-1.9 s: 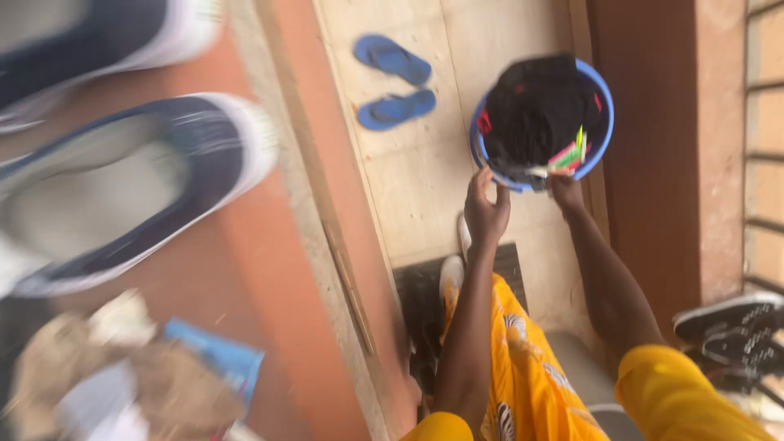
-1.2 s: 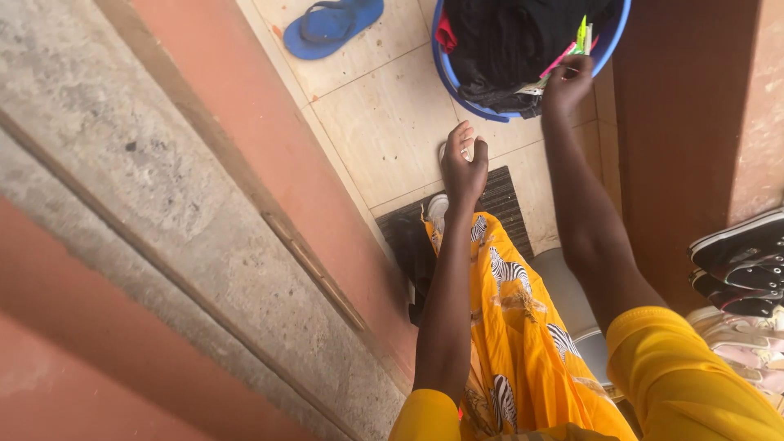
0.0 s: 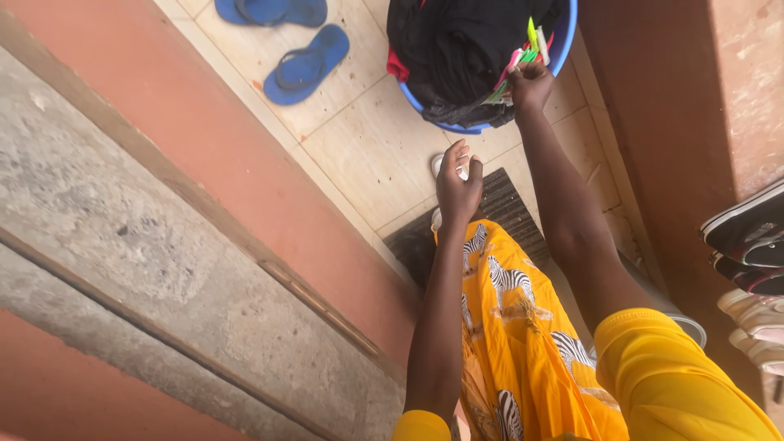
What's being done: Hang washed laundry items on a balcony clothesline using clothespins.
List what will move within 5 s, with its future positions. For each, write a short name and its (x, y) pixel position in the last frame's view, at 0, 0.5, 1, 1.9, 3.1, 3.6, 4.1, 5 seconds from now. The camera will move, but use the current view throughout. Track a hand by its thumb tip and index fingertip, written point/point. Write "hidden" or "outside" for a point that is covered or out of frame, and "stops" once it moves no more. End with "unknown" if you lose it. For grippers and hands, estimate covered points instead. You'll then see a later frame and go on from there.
black trousers: (459, 43) (459, 43) (459, 43) (464, 62) (493, 179) (517, 182) (451, 262) hidden
pale green clothespin: hidden hidden (503, 101) (441, 187) hidden hidden hidden hidden
white clothespin: hidden hidden (516, 86) (451, 207) hidden hidden hidden hidden
left hand: (477, 159)/(463, 140) (490, 150)/(478, 127) (500, 127)/(470, 105) (414, 133)/(422, 131) (453, 245)/(461, 208) (431, 248)/(434, 208) (406, 286)/(399, 258) outside
right hand: (509, 65)/(515, 66) (514, 73)/(518, 75) (519, 88)/(519, 80) (482, 66)/(497, 35) (494, 68)/(452, 57) unknown

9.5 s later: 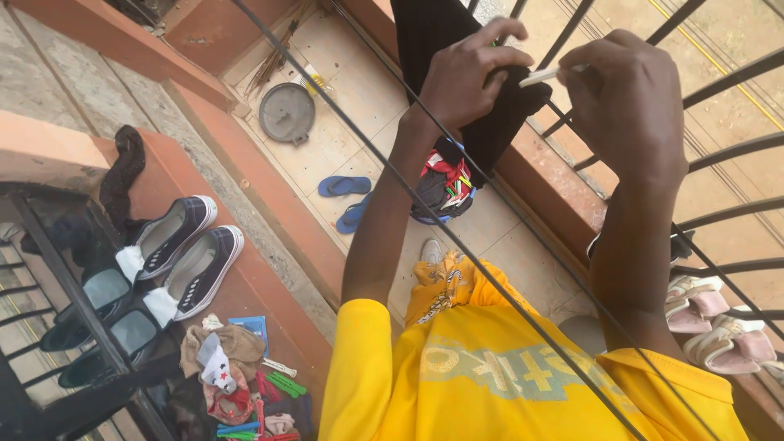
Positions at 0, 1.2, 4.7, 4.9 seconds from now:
black trousers: (472, 80) (464, 111) (481, 179) (481, 179)
left hand: (509, 69)/(527, 62) outside (287, 117)/(291, 110) (279, 161)/(284, 155)
right hand: (565, 71)/(567, 62) (451, 13)/outside unknown

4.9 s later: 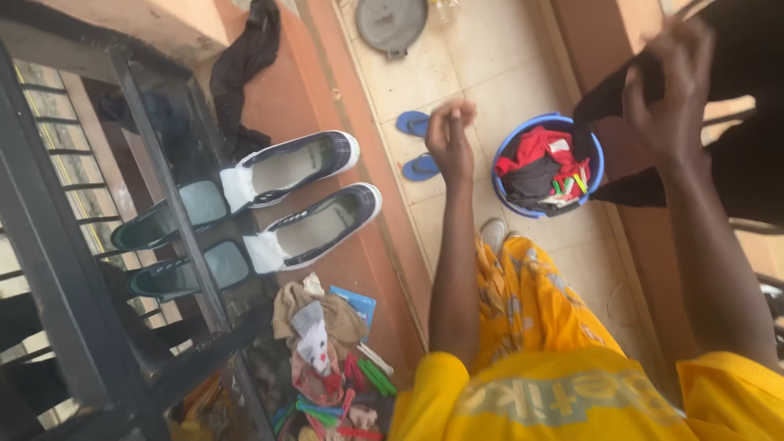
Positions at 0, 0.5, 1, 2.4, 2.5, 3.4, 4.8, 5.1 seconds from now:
dark grey garment: (529, 183) (529, 183) (529, 183) (529, 183) (529, 183) (529, 183) (524, 191) (525, 199)
left hand: (453, 110)/(459, 104) (463, 169)/(466, 165) (488, 187)/(491, 183) (523, 198)/(525, 196) (521, 197)/(521, 194) (512, 190)/(502, 199) (521, 187)/(516, 188) (508, 190)/(505, 198)
right hand: (638, 83)/(643, 54) (546, 173)/(539, 164) (554, 194)/(547, 187) (559, 184)/(564, 178) unknown

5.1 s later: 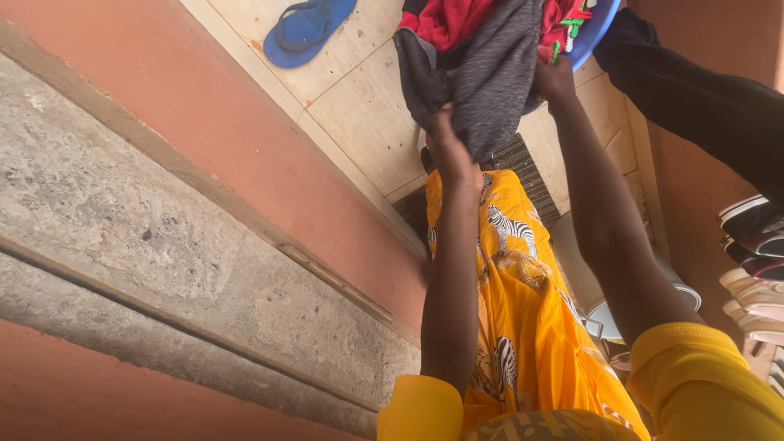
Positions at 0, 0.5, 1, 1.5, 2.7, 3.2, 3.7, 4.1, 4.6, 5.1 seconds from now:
dark grey garment: (484, 86) (469, 125) (524, 141) (483, 171) (428, 215) hidden hidden hidden hidden hidden
left hand: (447, 107)/(445, 108) (407, 174)/(428, 149) (476, 190)/(501, 170) (407, 225)/(377, 128) unknown
right hand: (529, 58)/(530, 58) (542, 69)/(514, 94) (570, 109)/(540, 97) (635, 157)/(580, 122) (775, 120)/(673, 180) (692, 310)/outside unknown

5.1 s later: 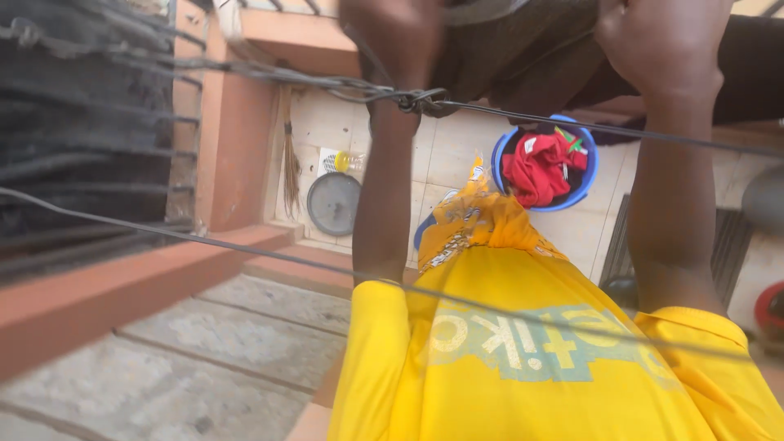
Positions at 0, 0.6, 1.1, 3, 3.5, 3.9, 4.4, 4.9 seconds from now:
dark grey garment: (521, 55) (536, 71) (525, 59) (445, 57) (449, 85) (482, 66) stops
bright green clothespin: (640, 23) (621, 37) (593, 20) (588, 6) (588, 6) (588, 6) (588, 6) hidden
red clothespin: (638, 47) (622, 58) (618, 30) hidden outside outside hidden hidden
right hand: (624, 2)/(627, 11) (661, 24)/(660, 14) (623, 1)/(585, 13) unknown

